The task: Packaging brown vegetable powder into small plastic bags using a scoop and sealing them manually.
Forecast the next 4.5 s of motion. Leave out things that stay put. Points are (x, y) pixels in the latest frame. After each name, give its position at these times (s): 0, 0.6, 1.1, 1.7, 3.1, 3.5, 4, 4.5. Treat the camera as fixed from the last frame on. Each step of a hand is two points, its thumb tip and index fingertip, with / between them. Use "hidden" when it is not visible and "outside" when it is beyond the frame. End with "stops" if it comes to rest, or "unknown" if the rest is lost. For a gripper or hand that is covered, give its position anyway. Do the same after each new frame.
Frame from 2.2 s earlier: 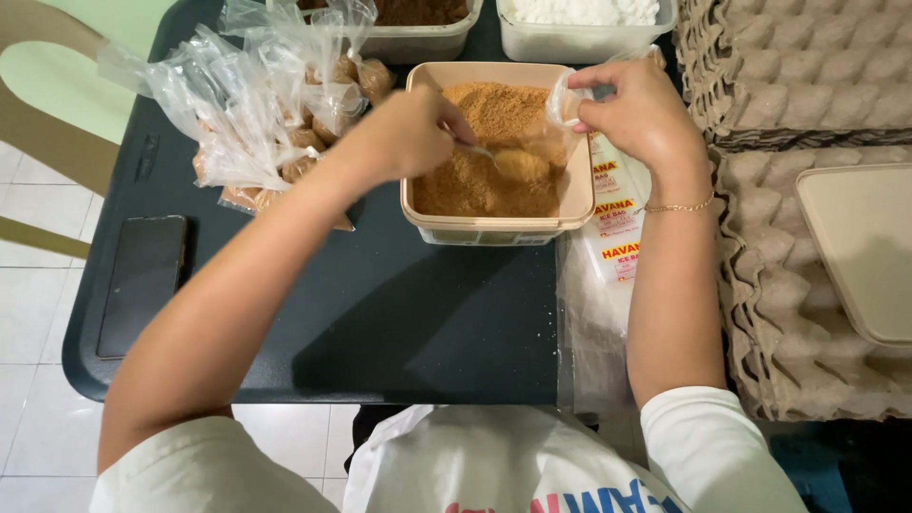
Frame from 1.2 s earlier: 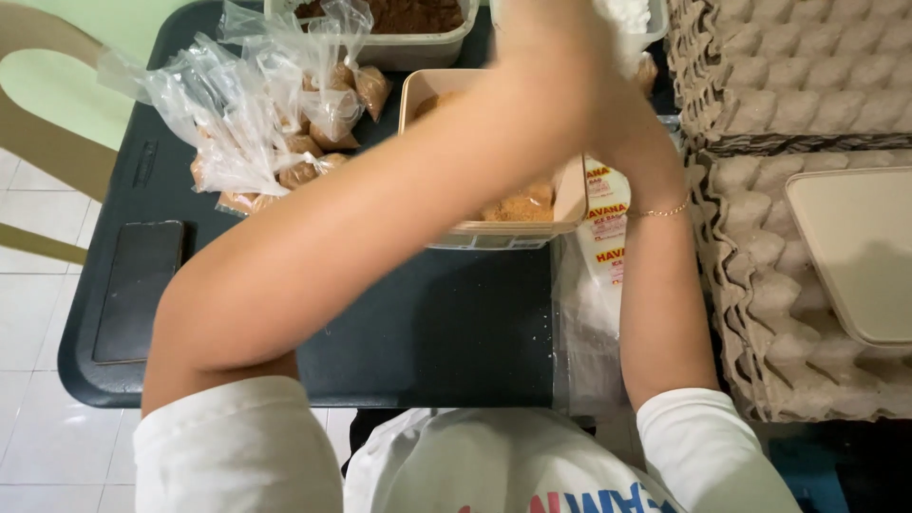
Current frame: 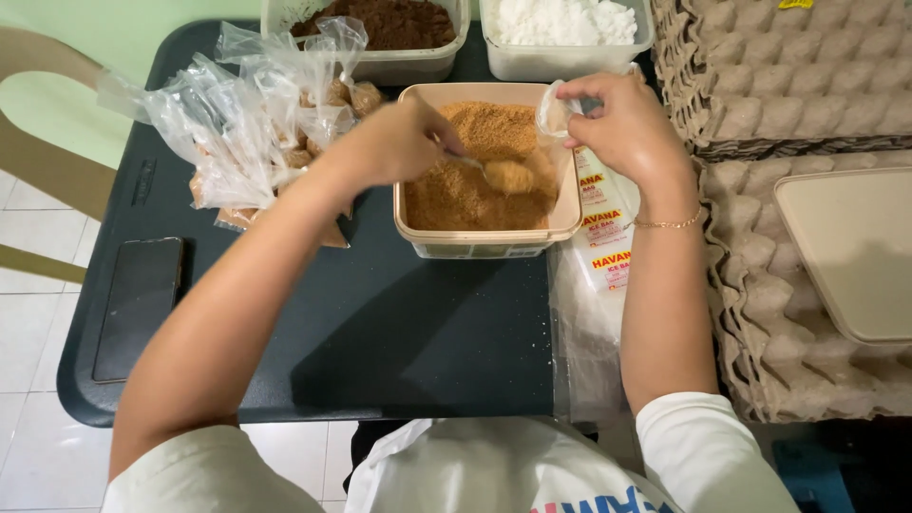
metal spoon: (484, 168) hidden hidden (475, 213) hidden hidden (449, 205) (447, 208)
small clear plastic bag: (550, 138) (528, 177) (537, 185) (537, 147) hidden (539, 156) (534, 148) (527, 164)
left hand: (417, 152)/(463, 167) (534, 121)/(540, 78) (508, 135)/(507, 129) (441, 204)/(460, 212) (555, 125)/(557, 127) (486, 147)/(498, 136) (396, 185)/(421, 191) (541, 106)/(528, 100)
right hand: (570, 118)/(553, 97) (550, 135)/(511, 116) (559, 134)/(521, 107) (569, 128)/(536, 101) (556, 135)/(567, 133) (563, 137)/(544, 116) (573, 109)/(541, 100) (584, 114)/(549, 106)

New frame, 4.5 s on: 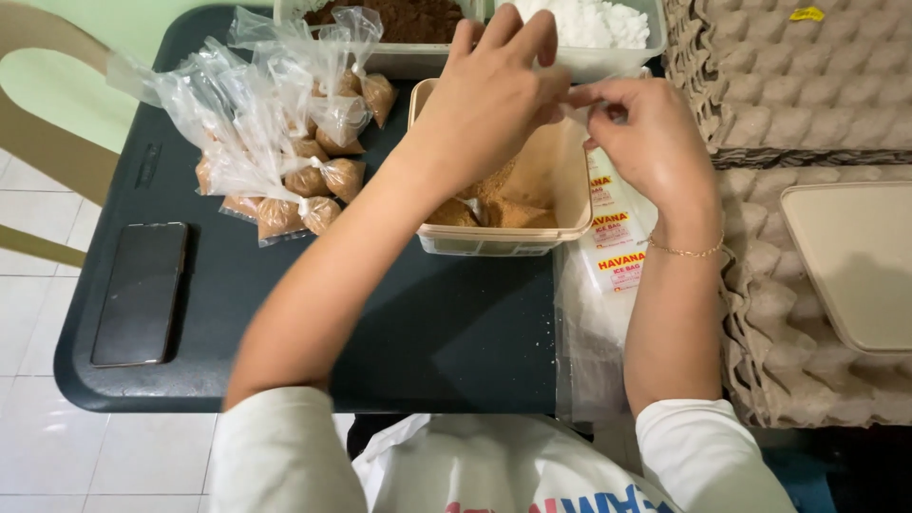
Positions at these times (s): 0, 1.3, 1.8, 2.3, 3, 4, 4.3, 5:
small clear plastic bag: (542, 160) (546, 134) (590, 96) (565, 145) (562, 114) (564, 73) (555, 63) (577, 61)
left hand: (559, 102)/(546, 95) (540, 67)/(553, 25) outside (612, 34)/outside (545, 118)/(497, 126) (582, 108)/(573, 58) (574, 65)/(560, 57) (573, 46)/(567, 50)
right hand: (601, 112)/(566, 103) (621, 72)/(614, 30) (512, 173)/(537, 151) (524, 118)/(542, 163) (571, 105)/(574, 104) (583, 52)/(579, 25) (572, 52)/(563, 39) (578, 48)/(569, 45)

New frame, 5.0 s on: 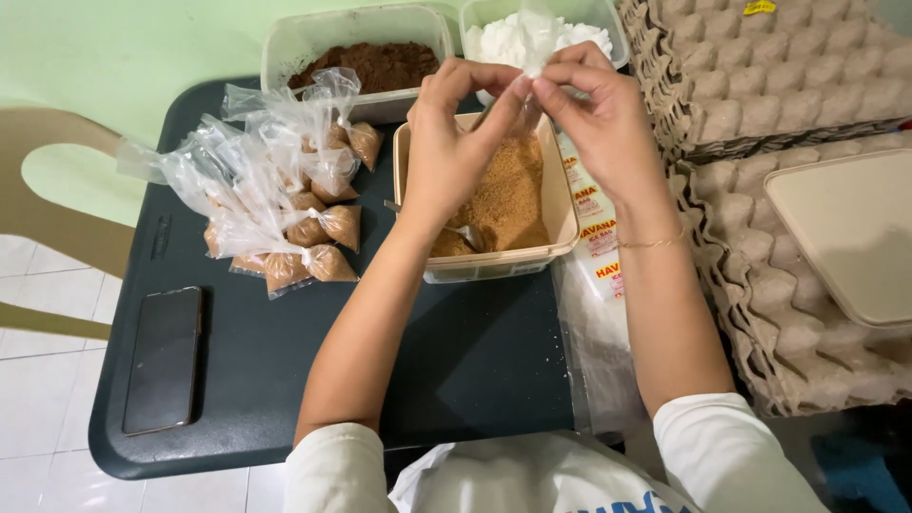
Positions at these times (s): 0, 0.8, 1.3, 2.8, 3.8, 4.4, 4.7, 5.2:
small clear plastic bag: (527, 103) (517, 125) (526, 130) (248, 277) (224, 268) stops
small clear plastic bag: hidden hidden hidden hidden hidden (512, 95) (512, 92) (547, 107)
left hand: (523, 88)/(520, 91) (528, 103)/(518, 108) (531, 111)/(515, 101) (236, 272)/(222, 276) (587, 184)/(585, 192) (500, 80)/(485, 90) (501, 78)/(480, 72) (525, 99)/(527, 85)
right hand: (533, 85)/(524, 83) (532, 84)/(532, 90) (536, 81)/(534, 95) (620, 185)/(634, 186) unknown

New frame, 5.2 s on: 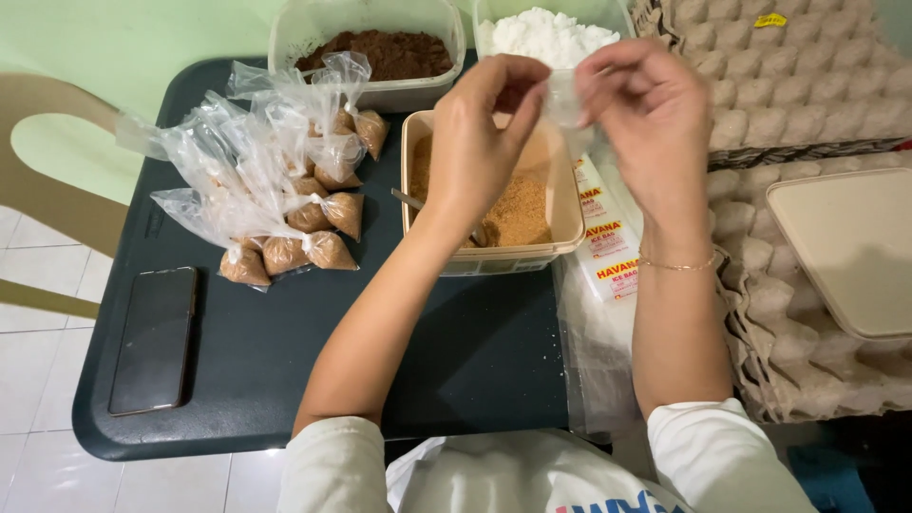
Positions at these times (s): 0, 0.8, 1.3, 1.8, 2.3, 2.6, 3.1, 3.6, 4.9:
metal spoon: (419, 205) (419, 205) (419, 205) (419, 205) (419, 205) (419, 205) (419, 205) (419, 205) (490, 188)
small clear plastic bag: (564, 103) (550, 83) (512, 80) (536, 84) (554, 84) (503, 87) (551, 84) (524, 125) (540, 124)
left hand: (543, 93)/(546, 80) (540, 88)/(535, 79) (499, 54)/(477, 59) (495, 94)/(494, 94) (548, 119)/(538, 113) (489, 56)/(470, 58) (537, 104)/(555, 93) (506, 128)/(503, 126) (456, 192)/(492, 202)
right hand: (572, 78)/(582, 68) (552, 112)/(569, 74) (523, 120)/(545, 77) (537, 111)/(578, 38) (568, 80)/(611, 25) (512, 131)/(545, 79) (574, 95)/(599, 48) (544, 125)/(525, 114) (587, 111)/(559, 95)

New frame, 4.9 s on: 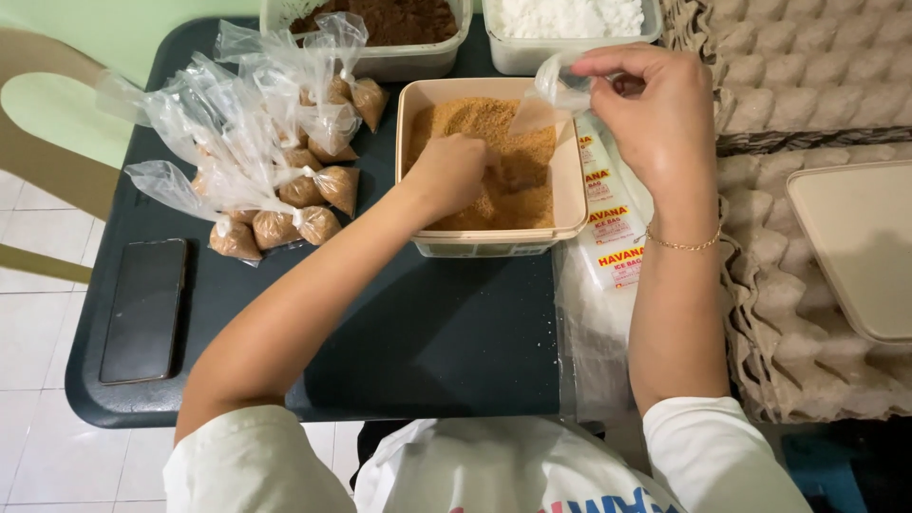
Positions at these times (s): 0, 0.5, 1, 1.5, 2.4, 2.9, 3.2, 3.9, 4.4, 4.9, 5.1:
metal spoon: (493, 168) (496, 186) (476, 95) (482, 144) (488, 200) (491, 176) (482, 101) (487, 148) (489, 169) (491, 215) (502, 198)
small clear plastic bag: (547, 100) (537, 112) (528, 127) (532, 123) (539, 117) (537, 116) (533, 130) (536, 122) (538, 115) stops
left hand: (458, 171)/(495, 182) (444, 173)/(481, 184) (409, 80)/(441, 95) (551, 122)/(552, 79) (456, 195)/(478, 205) (428, 157)/(470, 177) (402, 88)/(448, 105) (577, 117)/(577, 124) (461, 170)/(464, 176) (476, 208)/(492, 215) (456, 182)/(488, 199)
right hand: (600, 87)/(570, 68) (579, 96)/(553, 85) (552, 109)/(536, 95) (563, 114)/(522, 101) (577, 99)/(553, 84) (575, 100)/(552, 86) (561, 106)/(541, 89) (567, 107)/(538, 89) (582, 103)/(552, 85) stops

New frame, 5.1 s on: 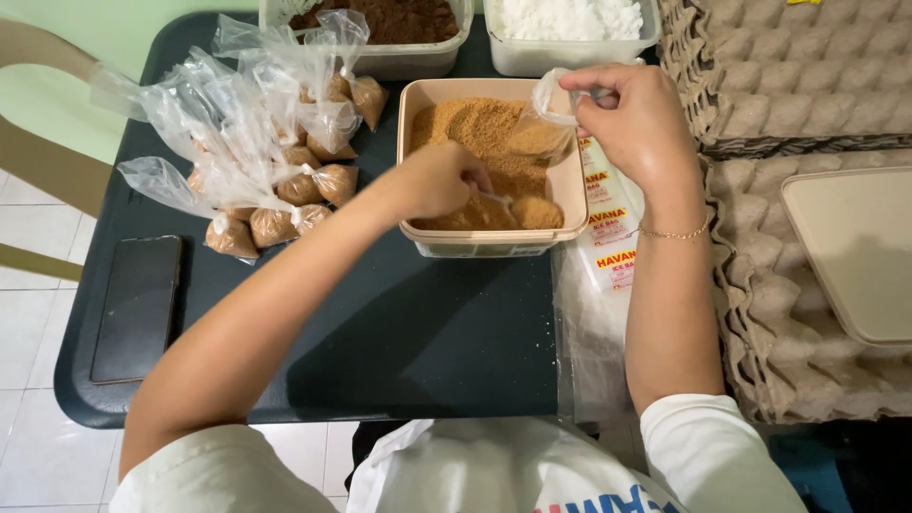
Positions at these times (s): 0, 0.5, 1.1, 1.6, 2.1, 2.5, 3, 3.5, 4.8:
metal spoon: (504, 201) (490, 104) (490, 139) (490, 161) (484, 219) (506, 199) (488, 106) (513, 92) (475, 217)
small clear plastic bag: (544, 117) (537, 132) (544, 125) (550, 119) (549, 120) (547, 122) (541, 139) stops
left hand: (458, 184)/(489, 201) (414, 83)/(460, 104) (576, 100)/(600, 120) (452, 159)/(461, 173) (456, 204)/(468, 217) (456, 182)/(485, 199) (429, 85)/(454, 111) (457, 58)/(458, 68) (438, 177)/(453, 179)
right hand: (586, 101)/(559, 85) (570, 111)/(547, 93) (559, 115)/(570, 142) (590, 107)/(562, 86) (589, 104)/(561, 89) (589, 107)/(561, 90) (573, 114)/(549, 94) (564, 117)/(546, 95) (577, 109)/(546, 103)

